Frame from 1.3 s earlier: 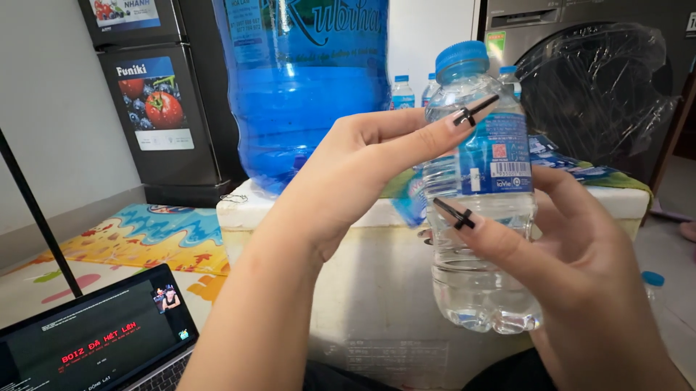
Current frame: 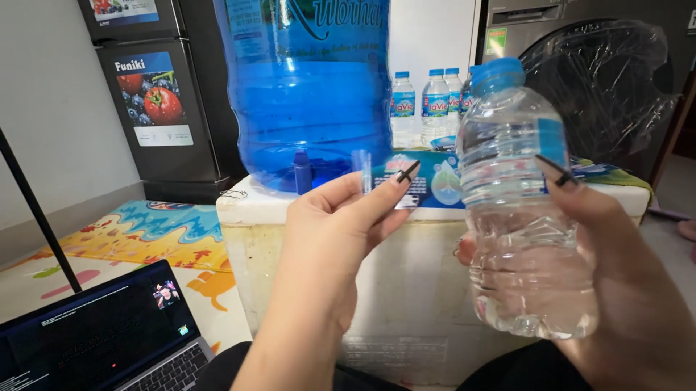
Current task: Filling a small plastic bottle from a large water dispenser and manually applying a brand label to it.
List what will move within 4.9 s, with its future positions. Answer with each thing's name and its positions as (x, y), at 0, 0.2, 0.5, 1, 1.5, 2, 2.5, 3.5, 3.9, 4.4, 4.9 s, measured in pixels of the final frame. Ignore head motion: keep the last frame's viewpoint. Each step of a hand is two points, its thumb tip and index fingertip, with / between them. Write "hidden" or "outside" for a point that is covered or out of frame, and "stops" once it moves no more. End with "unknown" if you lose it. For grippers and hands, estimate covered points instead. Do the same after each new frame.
small clear water bottle with blue cap: (522, 206) (513, 208) (511, 208) (510, 209) (499, 206) (496, 204) (493, 198) (454, 223) (443, 222) (431, 231) (441, 238)
blue LaVie brand label: (424, 179) (424, 173) (429, 173) (442, 160) (499, 166) (498, 164) (499, 161) (455, 184) (441, 189) (425, 200) (431, 202)
left hand: (395, 185)/(400, 180) (411, 182)/(409, 172) (421, 180)/(421, 178) (445, 167)/(441, 186) (497, 188)/(490, 160) (508, 206)/(493, 164) (504, 230)/(516, 182) (394, 209)/(464, 198) (422, 171)/(390, 158) (421, 178)/(433, 175) (422, 168)/(432, 172)
right hand: (562, 194)/(491, 173) (548, 206)/(486, 176) (550, 204)/(495, 172) (547, 203)/(493, 182) (529, 208)/(500, 185) (524, 205)/(497, 188) (531, 209)/(493, 181) (460, 217)/(455, 199) (454, 212)/(436, 189) (439, 215)/(406, 187) (441, 202)/(415, 187)

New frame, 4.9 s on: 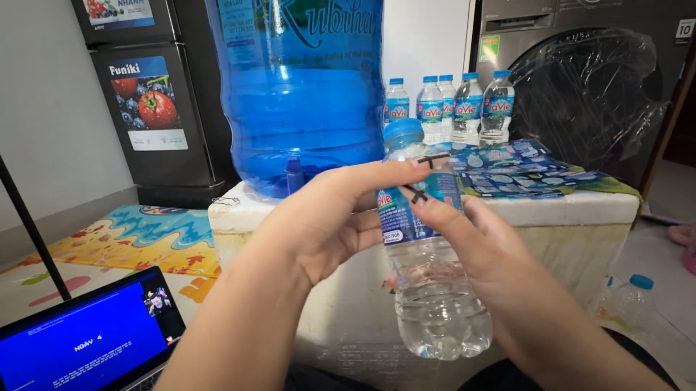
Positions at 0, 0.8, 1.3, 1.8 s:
blue LaVie brand label: (419, 209) (429, 200) (422, 211) (433, 212)
left hand: (409, 175)/(419, 179) (432, 160)/(442, 174) (423, 187)/(434, 183) (434, 182)/(456, 181)
right hand: (428, 209)/(404, 193) (453, 224)/(412, 184) (453, 214)/(406, 182) (454, 236)/(419, 180)

